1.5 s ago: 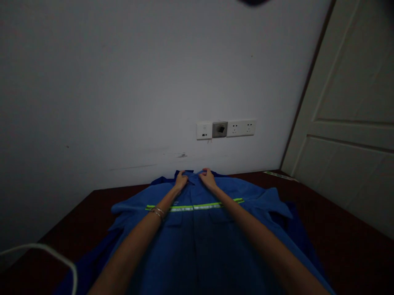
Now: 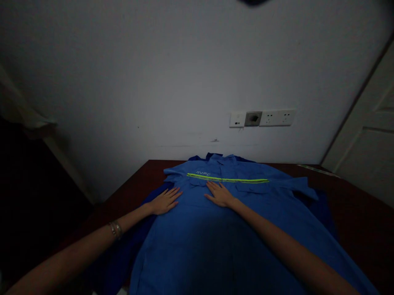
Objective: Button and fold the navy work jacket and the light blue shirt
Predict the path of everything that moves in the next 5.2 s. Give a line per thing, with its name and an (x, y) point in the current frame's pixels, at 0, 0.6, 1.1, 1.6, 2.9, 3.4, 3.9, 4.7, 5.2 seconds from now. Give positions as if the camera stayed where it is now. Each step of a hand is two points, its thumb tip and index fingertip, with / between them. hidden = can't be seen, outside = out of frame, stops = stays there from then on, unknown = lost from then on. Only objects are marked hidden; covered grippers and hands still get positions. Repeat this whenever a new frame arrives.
light blue shirt with reflective stripe: (225, 215) (225, 227) (222, 224) (222, 225) (230, 217) (222, 207) (219, 199) (224, 194) (224, 195)
left hand: (177, 203)/(183, 193) (150, 233)/(140, 244) outside outside (278, 186)/(269, 190) (297, 176)/(293, 173) (281, 163)/(281, 166) (266, 163)/(263, 165) (264, 158)/(262, 158)
right hand: (206, 195)/(207, 184) (181, 217)/(172, 213) (177, 186)/(171, 187) (174, 184)/(173, 186) outside unknown

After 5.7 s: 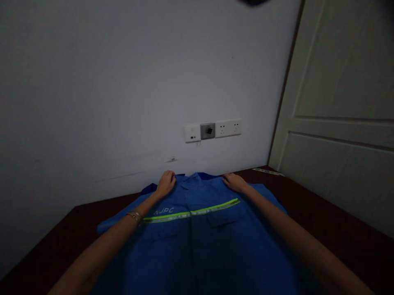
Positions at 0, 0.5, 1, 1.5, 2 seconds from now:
left hand: (174, 177)/(176, 177) (162, 192)/(161, 193) (176, 188)/(174, 187) (174, 180)/(172, 182) (154, 199)/(149, 200)
right hand: (223, 179)/(225, 178) (228, 179)/(230, 179) (201, 188)/(201, 176) (197, 179)/(199, 177) (219, 181)/(222, 177)

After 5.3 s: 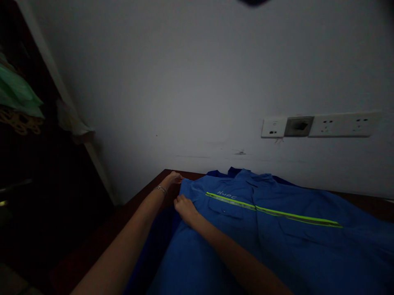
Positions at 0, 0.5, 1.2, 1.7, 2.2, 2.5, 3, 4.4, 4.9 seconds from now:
light blue shirt with reflective stripe: (259, 242) (259, 242) (253, 241) (266, 238) (256, 223) (257, 220) (262, 226) (258, 245) (267, 243)
right hand: (179, 204)/(177, 204) (193, 199)/(188, 197) (204, 229)/(197, 223) outside outside outside outside outside outside

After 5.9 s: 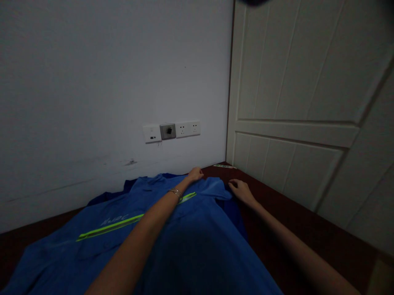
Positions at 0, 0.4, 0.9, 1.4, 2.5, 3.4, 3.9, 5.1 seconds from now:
light blue shirt with reflective stripe: (151, 244) (151, 238) (148, 240) (155, 241) (153, 243) (147, 247) (146, 253) (149, 251)
left hand: (203, 175)/(203, 176) (192, 177)/(191, 176) (190, 173)/(190, 173) (191, 164)/(191, 165) (141, 181)/(140, 184) (122, 185)/(128, 186) (118, 194)/(126, 194) (129, 199)/(128, 196)
right hand: (230, 183)/(228, 182) (215, 178)/(215, 176) (215, 167)/(215, 168) (220, 175)/(218, 176) (159, 176)/(161, 173) (166, 172)/(161, 172) (166, 177)/(162, 177) (167, 175)/(163, 175)

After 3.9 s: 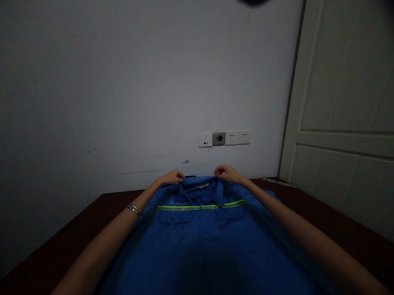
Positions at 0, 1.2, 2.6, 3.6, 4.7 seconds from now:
left hand: (181, 182)/(185, 184) (187, 188)/(186, 185) (186, 184)/(190, 177) (191, 176)/(190, 177) (188, 174)/(191, 174)
right hand: (219, 176)/(215, 176) (218, 175)/(214, 175) (211, 176)/(209, 174) (188, 184)/(190, 193) (216, 179)/(214, 176)

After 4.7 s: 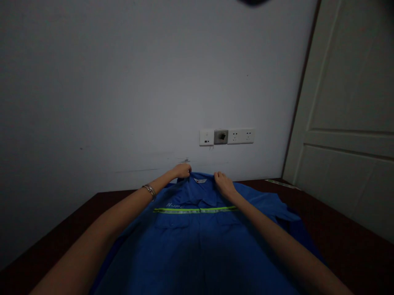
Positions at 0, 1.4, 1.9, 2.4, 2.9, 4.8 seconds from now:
light blue shirt with reflective stripe: (200, 238) (200, 234) (199, 234) (199, 235) (199, 237) (202, 246)
left hand: (187, 174)/(190, 174) (183, 180)/(182, 184) (182, 179)/(183, 181) (184, 181)/(183, 184) (184, 181)/(185, 181) unknown
right hand: (217, 181)/(215, 177) (215, 174)/(215, 172) (218, 179)/(216, 177) (214, 181)/(215, 181) (213, 180)/(217, 180) (109, 238)/(111, 238)

